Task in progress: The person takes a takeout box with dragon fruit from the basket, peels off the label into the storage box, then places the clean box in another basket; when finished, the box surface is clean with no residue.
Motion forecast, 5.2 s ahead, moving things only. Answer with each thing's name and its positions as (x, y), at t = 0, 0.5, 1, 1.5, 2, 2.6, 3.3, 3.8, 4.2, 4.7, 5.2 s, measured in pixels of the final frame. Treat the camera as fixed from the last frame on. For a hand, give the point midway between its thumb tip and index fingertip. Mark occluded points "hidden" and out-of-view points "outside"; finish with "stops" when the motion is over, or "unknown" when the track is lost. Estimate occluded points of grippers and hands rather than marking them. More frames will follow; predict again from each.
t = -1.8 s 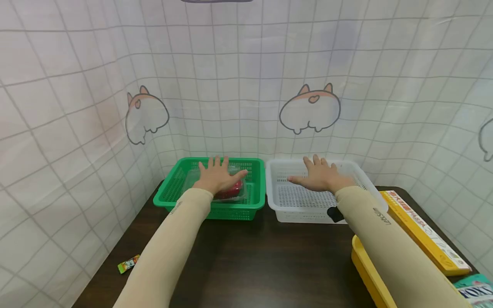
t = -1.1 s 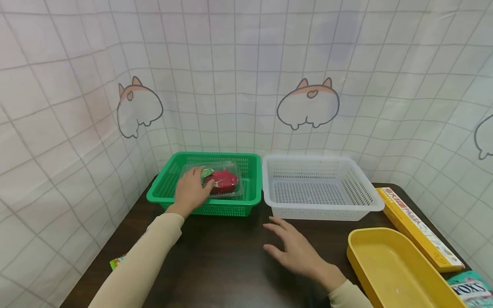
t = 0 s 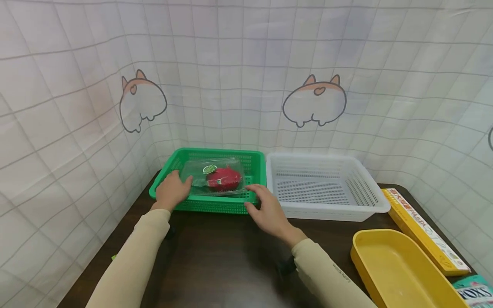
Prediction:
clear takeout box with dragon fruit: (214, 177) (214, 177) (210, 176) (208, 177) (208, 175) (216, 171) (240, 168) (256, 205) (259, 243) (264, 254) (265, 249)
round green and white label: (210, 169) (210, 169) (210, 169) (209, 168) (207, 167) (212, 166) (239, 157) (253, 192) (254, 229) (261, 241) (262, 237)
left hand: (186, 173) (178, 174) (162, 180) (161, 180) (162, 181) (162, 181) (163, 181) (164, 181) (165, 182) (164, 176) (183, 186)
right hand: (244, 193) (238, 175) (235, 173) (230, 181) (234, 176) (238, 169) (270, 166) (291, 203) (298, 234) (302, 249) (301, 249)

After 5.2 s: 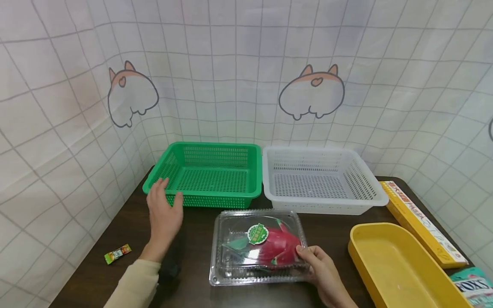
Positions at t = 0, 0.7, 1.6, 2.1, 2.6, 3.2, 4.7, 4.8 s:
round green and white label: (257, 234) (255, 231) (255, 232) (254, 232) (253, 230) (252, 231) (255, 222) (255, 221)
left hand: (176, 183) (225, 214) (225, 216) stops
right hand: (297, 245) (298, 237) (267, 231) (259, 230) (258, 230) (261, 225) (261, 221) (261, 221)

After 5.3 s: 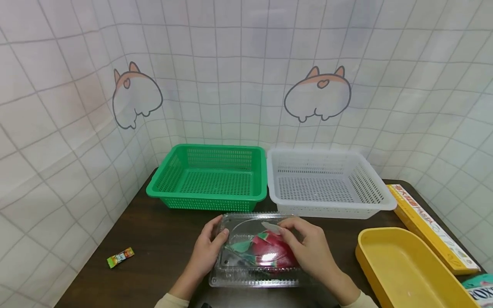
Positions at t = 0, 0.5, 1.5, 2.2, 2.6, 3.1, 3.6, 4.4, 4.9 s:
round green and white label: (271, 227) (330, 237) (400, 269) (393, 276) stops
left hand: (225, 218) (226, 218) (227, 218) (226, 218) (226, 219) (223, 223) (226, 231) (229, 224) (228, 226)
right hand: (277, 226) (334, 237) (402, 266) (397, 265) (357, 257) (336, 227) (365, 191) (379, 189) (374, 188)

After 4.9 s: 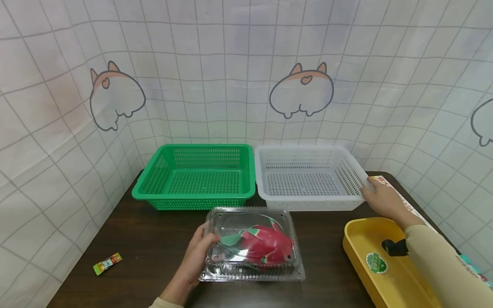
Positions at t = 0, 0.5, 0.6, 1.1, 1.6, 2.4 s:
clear takeout box with dragon fruit: (251, 243) (250, 230) (251, 222) (265, 178) (289, 168) (299, 179)
left hand: (218, 225) (213, 215) (213, 209) (237, 175) (256, 158) (276, 159)

